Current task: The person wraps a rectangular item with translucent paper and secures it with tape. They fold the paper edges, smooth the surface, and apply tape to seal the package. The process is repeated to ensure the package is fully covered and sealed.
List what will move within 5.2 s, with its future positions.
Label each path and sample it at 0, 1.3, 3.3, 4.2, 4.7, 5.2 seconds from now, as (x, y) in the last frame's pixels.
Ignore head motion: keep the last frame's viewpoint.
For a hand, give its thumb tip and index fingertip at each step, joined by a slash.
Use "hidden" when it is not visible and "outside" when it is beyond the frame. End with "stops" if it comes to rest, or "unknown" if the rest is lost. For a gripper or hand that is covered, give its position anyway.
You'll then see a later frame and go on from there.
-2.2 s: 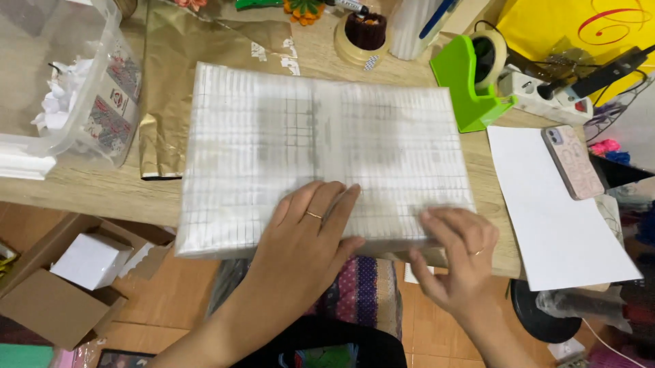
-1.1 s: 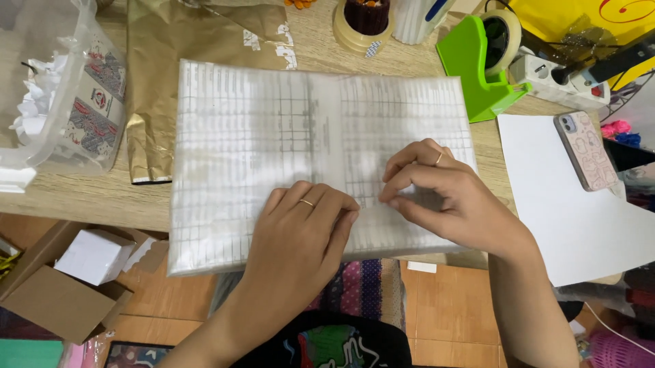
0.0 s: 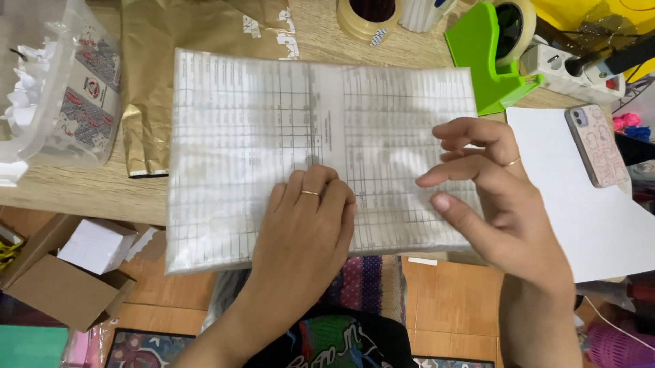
rectangular package wrapped in printed white paper: (322, 162) (322, 162) (322, 162) (322, 162) (343, 166) (392, 108)
left hand: (345, 200)/(342, 205) (345, 200)/(347, 172) (351, 180)/(339, 153) (236, 234)/(234, 164) (146, 205)/(192, 201) (71, 150)/(137, 72)
right hand: (433, 199)/(420, 186) (385, 202)/(370, 209) (361, 155)/(351, 126) (562, 166)/(549, 141) unknown

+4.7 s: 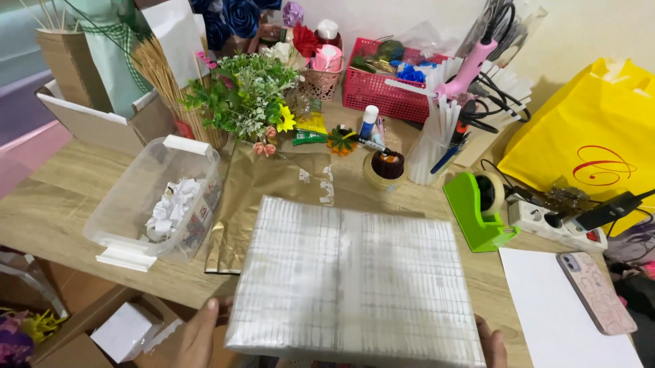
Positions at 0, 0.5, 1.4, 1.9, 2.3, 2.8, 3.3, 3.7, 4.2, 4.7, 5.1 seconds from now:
rectangular package wrapped in printed white paper: (354, 286) (382, 253) (388, 289) (401, 294) (406, 294) (399, 293) (397, 296) (394, 298) (400, 300) stops
translucent wrapping paper sheet: hidden hidden hidden (235, 224) (243, 226) (235, 240) (203, 271) (94, 306) (229, 289) (315, 290) (320, 295)
gold foil wrapping sheet: (271, 189) (271, 189) (271, 189) (269, 203) (269, 199) (274, 212) stops
left hand: (213, 300)/(239, 301) (213, 268)/(242, 226) (235, 269)/(233, 245) (239, 265)/(233, 243) (258, 267)/(261, 238) (227, 252)/(228, 247) (187, 281)/(183, 268) outside/(33, 351) (88, 322)/(104, 277) (230, 278)/(251, 242) (188, 297)/(200, 260)

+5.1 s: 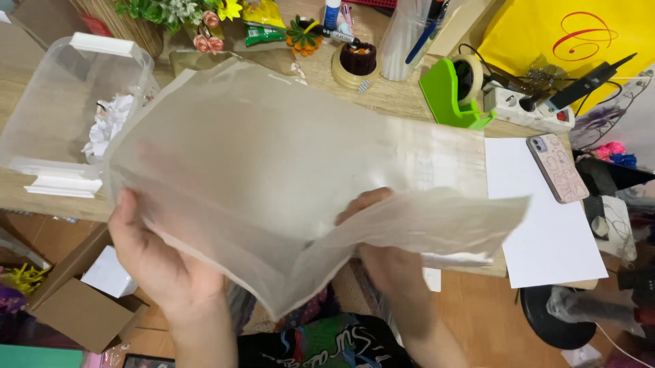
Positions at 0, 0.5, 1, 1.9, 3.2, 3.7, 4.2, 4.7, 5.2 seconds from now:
translucent wrapping paper sheet: (292, 179) (393, 185) (374, 197) (359, 208) (337, 202) (356, 207) (358, 207) (359, 196) (355, 198)
left hand: (138, 196)/(146, 158) (257, 229)/(257, 233) (265, 244)/(250, 263) (275, 299)/(276, 301) (301, 257)/(307, 232) (355, 258)/(360, 229) (355, 248)/(361, 218) (342, 232)/(349, 208) (315, 208)/(319, 184)
right hand: (386, 237)/(368, 204) (496, 227)/(530, 204) (483, 245)/(490, 232) (470, 195)/(482, 176) (425, 160)/(382, 144) (430, 125)/(390, 115) (409, 136)/(384, 122) (363, 215)/(348, 171) (381, 199)/(364, 159)

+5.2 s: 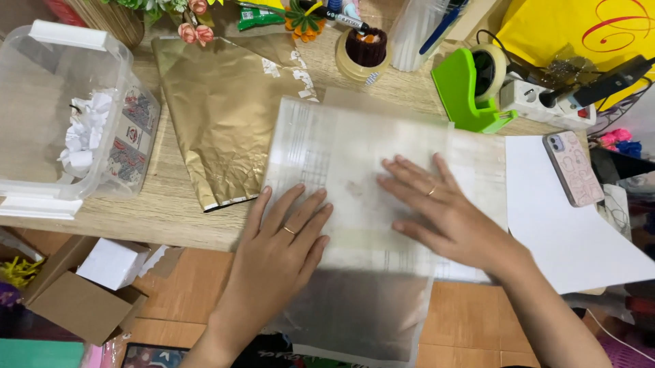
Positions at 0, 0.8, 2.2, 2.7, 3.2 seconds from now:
translucent wrapping paper sheet: (370, 225) (375, 228) (372, 220) (374, 219) (375, 210)
piece of clear tape: hidden (501, 104) (330, 208) (334, 188) (321, 191)
left hand: (326, 235)/(330, 208) (326, 237)/(331, 211) (323, 235)/(327, 212) (306, 220)/(315, 209) (295, 207)/(306, 183)
right hand: (398, 223)/(380, 177) (506, 100)/(522, 85) (336, 202)/(342, 206) (341, 187)/(344, 191) (328, 193)/(331, 199)

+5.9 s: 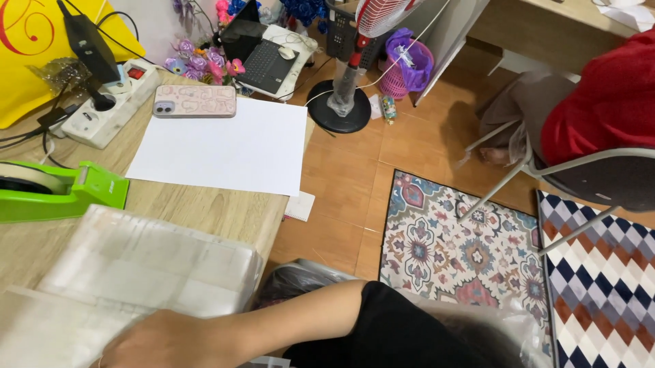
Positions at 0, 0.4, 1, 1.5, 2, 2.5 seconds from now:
translucent wrapping paper sheet: (61, 332) (61, 332) (61, 332) outside outside outside

